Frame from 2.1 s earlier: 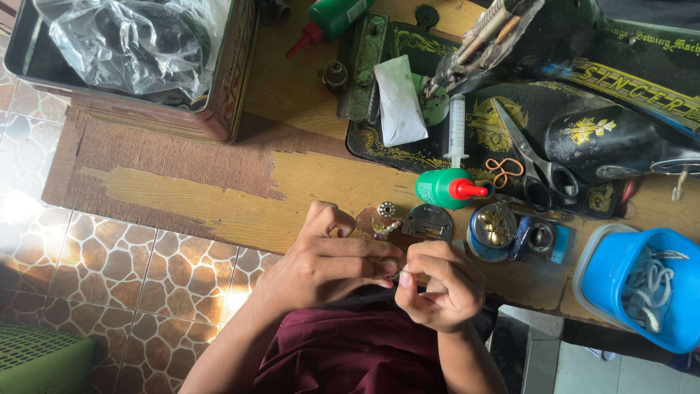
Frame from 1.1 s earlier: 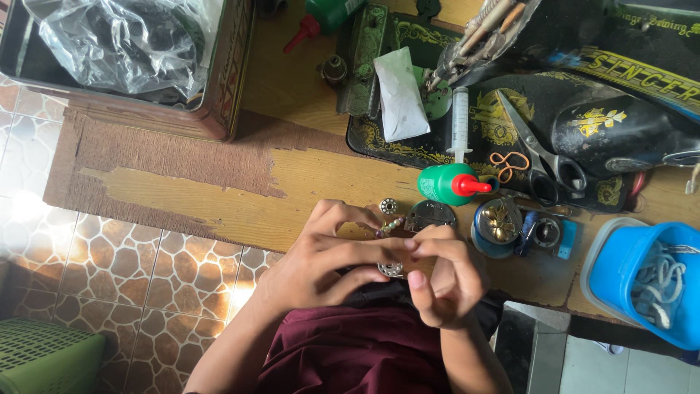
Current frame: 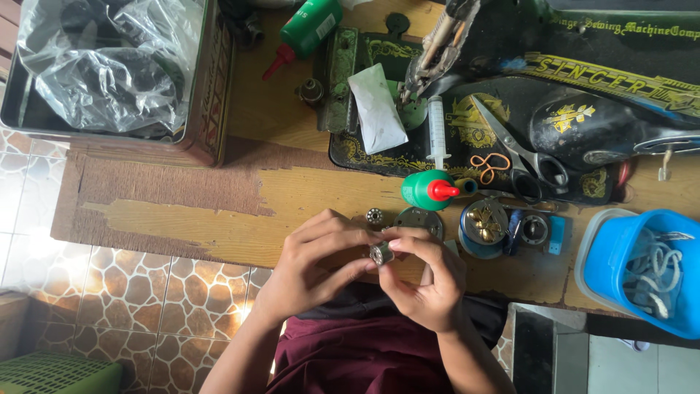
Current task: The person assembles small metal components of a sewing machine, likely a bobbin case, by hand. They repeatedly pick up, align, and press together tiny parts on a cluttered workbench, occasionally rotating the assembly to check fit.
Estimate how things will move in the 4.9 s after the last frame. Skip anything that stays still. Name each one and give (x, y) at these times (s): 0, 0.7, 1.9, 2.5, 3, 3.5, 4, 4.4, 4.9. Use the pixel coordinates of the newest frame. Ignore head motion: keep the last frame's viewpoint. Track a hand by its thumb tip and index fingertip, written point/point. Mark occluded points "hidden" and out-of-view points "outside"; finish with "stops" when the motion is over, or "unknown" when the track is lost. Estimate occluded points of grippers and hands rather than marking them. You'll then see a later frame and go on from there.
steel bobbin case: (382, 254) (377, 252) (370, 262) (377, 263) (381, 263) (371, 263) (376, 275) stops
left hand: (371, 265)/(373, 238) (366, 268)/(367, 236) (369, 271)/(357, 250) (362, 271)/(366, 251) (361, 284)/(371, 253) (362, 278)/(360, 254) (360, 285)/(367, 260) (360, 276)/(364, 257) (357, 275)/(360, 261)
right hand: (381, 261)/(396, 241) (380, 263)/(397, 248) (378, 269)/(388, 251) (379, 266)/(400, 242) (373, 271)/(398, 250) (365, 268)/(387, 248) (370, 281)/(392, 257) stops

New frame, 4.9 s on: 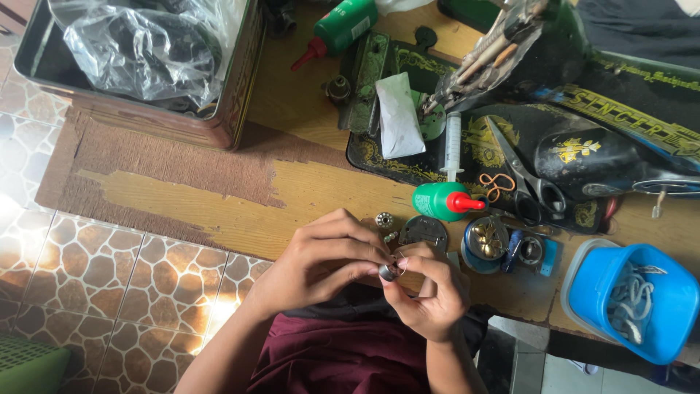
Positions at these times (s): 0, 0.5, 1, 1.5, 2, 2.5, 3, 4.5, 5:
steel bobbin case: (388, 271) (377, 256) (388, 259) (386, 266) (386, 267) (384, 266) (382, 259) (368, 210) (362, 206)
left hand: (375, 273)/(381, 260) (379, 276)/(386, 240) (377, 271)/(398, 243) (381, 280)/(398, 258) (383, 285)/(395, 258) (380, 284)/(391, 261) (375, 273)/(384, 238) (367, 225)/(364, 208) (365, 224)/(362, 199)
right hand: (385, 278)/(407, 260) (379, 268)/(398, 254) (388, 271)/(399, 268) (401, 274)/(410, 269) (408, 275)/(417, 269) (404, 270)/(414, 264) (384, 271)/(397, 244) (412, 257)/(421, 238) (415, 256)/(424, 236)

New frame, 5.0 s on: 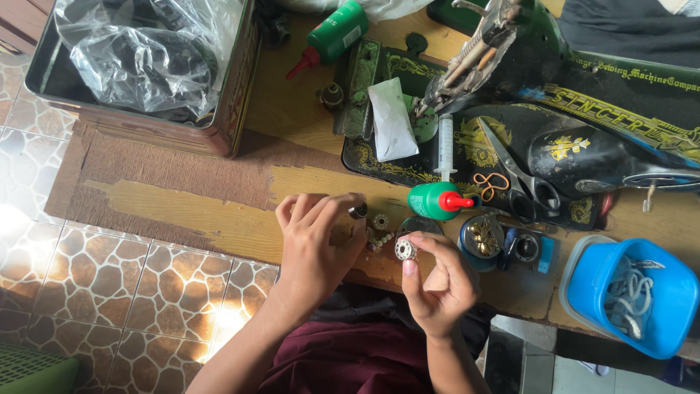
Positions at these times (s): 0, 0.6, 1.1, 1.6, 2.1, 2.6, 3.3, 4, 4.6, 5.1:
metal bobbin with white thread: (405, 250) (401, 257) (385, 262) (378, 253) (375, 260) (371, 262) (377, 264) (381, 265) (370, 251) (376, 249)
left hand: (360, 227)/(357, 202) (359, 216)/(354, 192) (378, 280)/(382, 244) (377, 271)/(370, 237) (370, 279)/(364, 251) (365, 276)/(364, 252) (367, 276)/(376, 254) (371, 280)/(378, 254) (372, 267)/(360, 240) (373, 264)/(368, 240)
right hand: (411, 256)/(418, 236) (399, 263)/(419, 244) (387, 265)/(402, 256) (387, 261)/(395, 254) (379, 275)/(389, 269) (368, 271)/(380, 273) (389, 261)/(391, 252) (399, 257)/(401, 252) (377, 278)/(382, 258) (380, 263)/(385, 257)

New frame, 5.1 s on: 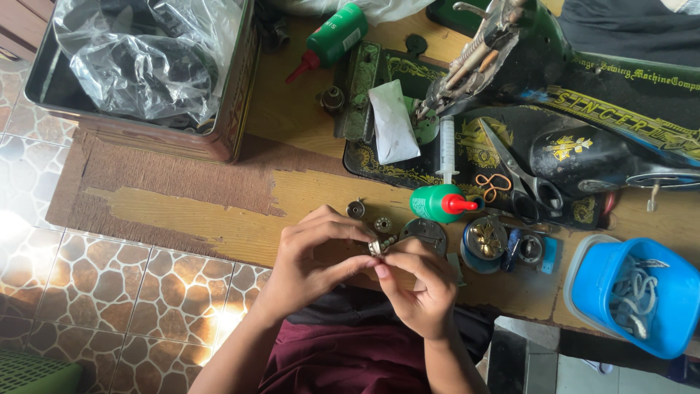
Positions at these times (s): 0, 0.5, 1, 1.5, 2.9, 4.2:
metal bobbin with white thread: (375, 248) (374, 249) (380, 258) (381, 251) (403, 267) (376, 262)
steel bobbin case: (355, 209) (355, 209) (355, 209) (355, 209) (354, 208) (358, 257)
left hand: (373, 263)/(367, 239) (368, 261)/(373, 236) (372, 267)/(383, 248) (370, 264)/(382, 236) (357, 220)/(361, 194) (366, 276)/(369, 252)
right hand: (379, 262)/(385, 256) (378, 259)/(382, 252) (394, 247)/(399, 241) (400, 250)/(403, 243) (399, 277)/(406, 252) (380, 272)/(390, 248)

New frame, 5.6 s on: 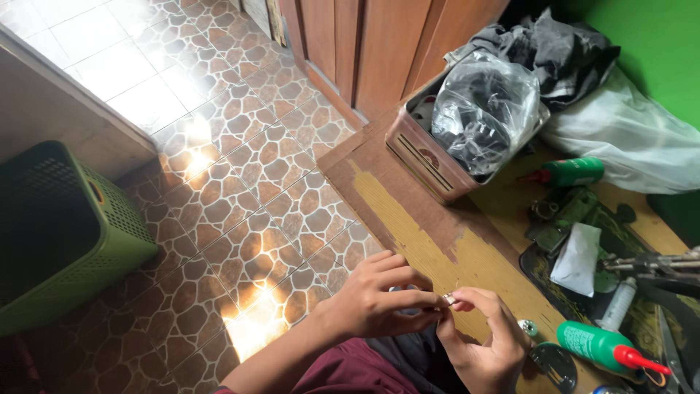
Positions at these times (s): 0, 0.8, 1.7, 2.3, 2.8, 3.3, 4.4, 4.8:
metal bobbin with white thread: (450, 299) (463, 303) (446, 298) hidden hidden hidden (434, 298) (432, 296)
steel bobbin case: hidden (444, 294) (439, 297) (444, 308) (424, 292) (403, 275) (432, 298) (430, 291)
left hand: (434, 313)/(442, 302) (445, 306)/(458, 282) (443, 308)/(444, 284) (440, 321)/(451, 297) (433, 311)/(436, 294) (411, 290)/(387, 275) (425, 304)/(433, 291) (420, 298)/(426, 282)
right hand: (444, 305)/(460, 292) (457, 307)/(476, 294) (445, 303)/(459, 284) (442, 307)/(460, 299) (447, 308)/(446, 295) (438, 311)/(442, 291) (430, 307)/(444, 288) (434, 306)/(445, 285)

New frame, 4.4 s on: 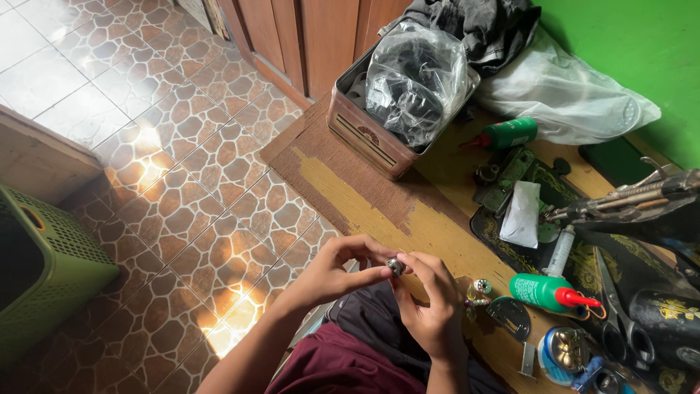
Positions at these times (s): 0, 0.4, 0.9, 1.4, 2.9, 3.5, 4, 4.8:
left hand: (388, 273)/(395, 260) (384, 268)/(388, 252) (384, 274)/(391, 247) (384, 278)/(393, 256) (389, 261)/(400, 244) (395, 270)/(407, 248) (392, 268)/(406, 249) (394, 260)/(402, 246)
right hand: (392, 276)/(402, 253) (396, 273)/(403, 251) (391, 274)/(400, 259) (391, 274)/(406, 248) (409, 266)/(416, 261) stops

